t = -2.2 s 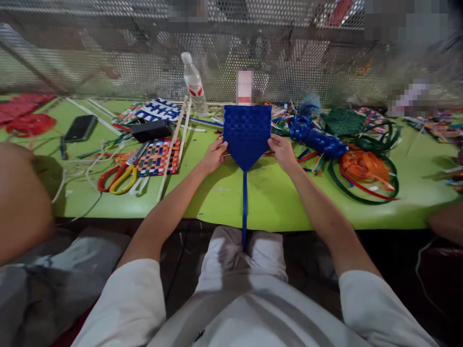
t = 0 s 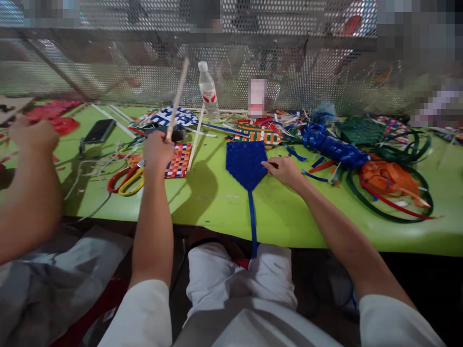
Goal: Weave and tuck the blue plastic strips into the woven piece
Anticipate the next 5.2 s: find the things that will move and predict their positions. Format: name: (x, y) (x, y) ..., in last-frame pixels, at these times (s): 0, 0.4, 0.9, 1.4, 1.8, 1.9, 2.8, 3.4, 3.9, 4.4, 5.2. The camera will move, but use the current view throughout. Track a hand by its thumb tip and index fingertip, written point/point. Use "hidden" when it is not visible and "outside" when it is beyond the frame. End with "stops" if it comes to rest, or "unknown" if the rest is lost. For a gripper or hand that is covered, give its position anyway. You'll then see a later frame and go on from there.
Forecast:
long flat bamboo stick: (176, 106) (236, 152) (246, 174) (227, 158) (233, 157) (234, 156) (238, 133) (257, 162) (259, 170) stops
left hand: (167, 142)/(172, 141) (203, 162)/(215, 159) (222, 167)/(227, 168) (247, 174)/(247, 170) (212, 144)/(214, 147) (191, 133)/(195, 132) (252, 150)/(251, 153) (258, 182)/(254, 184) (259, 189)/(253, 192) stops
right hand: (261, 162)/(270, 172) (274, 159)/(276, 135) (294, 188)/(288, 188) (296, 196)/(289, 194) (301, 196)/(294, 194) (301, 196)/(294, 194) (242, 170)/(253, 180) (263, 163)/(261, 155) (263, 165)/(259, 165) (266, 163)/(263, 163) (263, 166)/(261, 164)

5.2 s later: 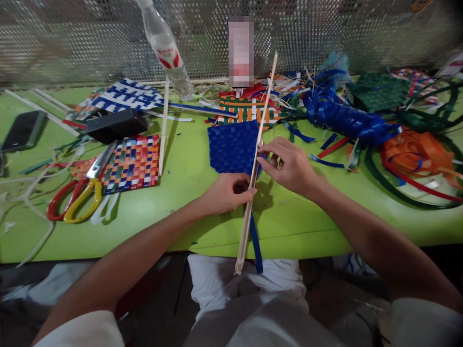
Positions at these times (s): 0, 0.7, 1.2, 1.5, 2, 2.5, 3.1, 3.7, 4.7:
long flat bamboo stick: (256, 161) (260, 161) (260, 163) (261, 164) (262, 165) (259, 169) (254, 178) (258, 179) (258, 179)
left hand: (258, 192)/(250, 194) (259, 195)/(249, 199) (259, 196)/(250, 200) (259, 198)/(249, 202) (260, 197)/(249, 202) (260, 194)/(249, 200) (249, 172)/(248, 188) (258, 173)/(253, 170) (113, 221)/(114, 231)
right hand: (260, 158)/(257, 155) (276, 139)/(275, 143) (262, 148)/(263, 148) (265, 149)/(263, 150) (273, 144)/(270, 149) (266, 149)/(261, 152) (272, 150)/(271, 154) (248, 166)/(250, 167) (280, 129)/(282, 138)

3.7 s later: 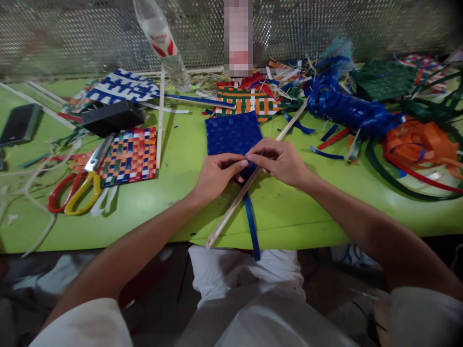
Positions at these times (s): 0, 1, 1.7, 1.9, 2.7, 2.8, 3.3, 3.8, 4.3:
long flat bamboo stick: (257, 171) (257, 171) (262, 163) (261, 154) (254, 127) (254, 129) (255, 151) (251, 82) (232, 167)
left hand: (256, 164)/(250, 162) (112, 212)/(114, 223) (257, 179)/(249, 182) (265, 183)/(259, 182) (253, 170)/(257, 164) (257, 174)/(261, 171) (243, 171)/(245, 177) outside/(91, 7) (234, 128)/(241, 143)
right hand: (245, 157)/(248, 159) (279, 120)/(281, 129) (260, 142)/(273, 155) (257, 133)/(265, 148) (263, 158)/(247, 145) (266, 157)/(248, 144) (270, 141)/(258, 125) (254, 128)/(263, 129) (236, 164)/(245, 148)

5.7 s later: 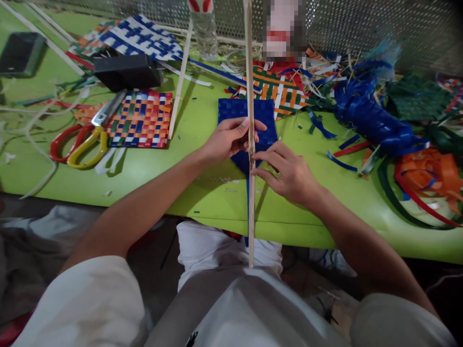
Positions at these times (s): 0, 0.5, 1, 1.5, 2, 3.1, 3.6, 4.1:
right hand: (252, 171)/(249, 160) (251, 170)/(253, 157) (264, 161)/(259, 163) (265, 163)/(260, 166) (265, 162)/(265, 167) (261, 163)/(259, 166) (262, 165)/(262, 171) (304, 115)/(307, 139)

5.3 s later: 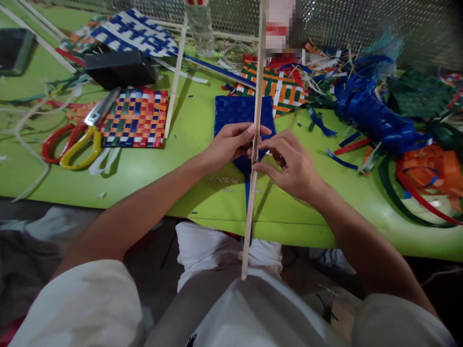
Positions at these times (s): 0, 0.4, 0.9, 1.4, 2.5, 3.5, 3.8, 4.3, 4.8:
left hand: (265, 121)/(268, 135) (267, 131)/(269, 143) (264, 121)/(268, 136) (266, 127)/(272, 137) (271, 132)/(276, 138) stops
right hand: (252, 166)/(254, 152) (253, 171)/(252, 158) (265, 152)/(260, 151) (258, 159)/(258, 162) (257, 159)/(263, 164) (256, 163)/(262, 165) (258, 161)/(261, 165) (260, 162)/(264, 166) (260, 165)/(265, 167)

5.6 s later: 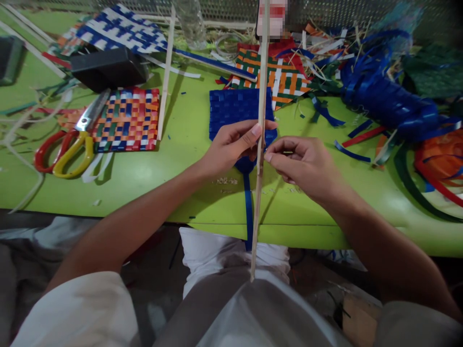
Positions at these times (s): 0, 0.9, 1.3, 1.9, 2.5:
long flat bamboo stick: (260, 149) (258, 147) (259, 152) (250, 162) (248, 165)
left hand: (268, 121)/(275, 127) (267, 121)/(271, 134) (271, 126)/(271, 142) (272, 130)/(266, 150) (276, 135)/(262, 154)
right hand: (260, 157)/(266, 161) (264, 153)/(257, 147) (273, 157)/(263, 162) (270, 163)/(253, 163) (257, 164)/(251, 160)

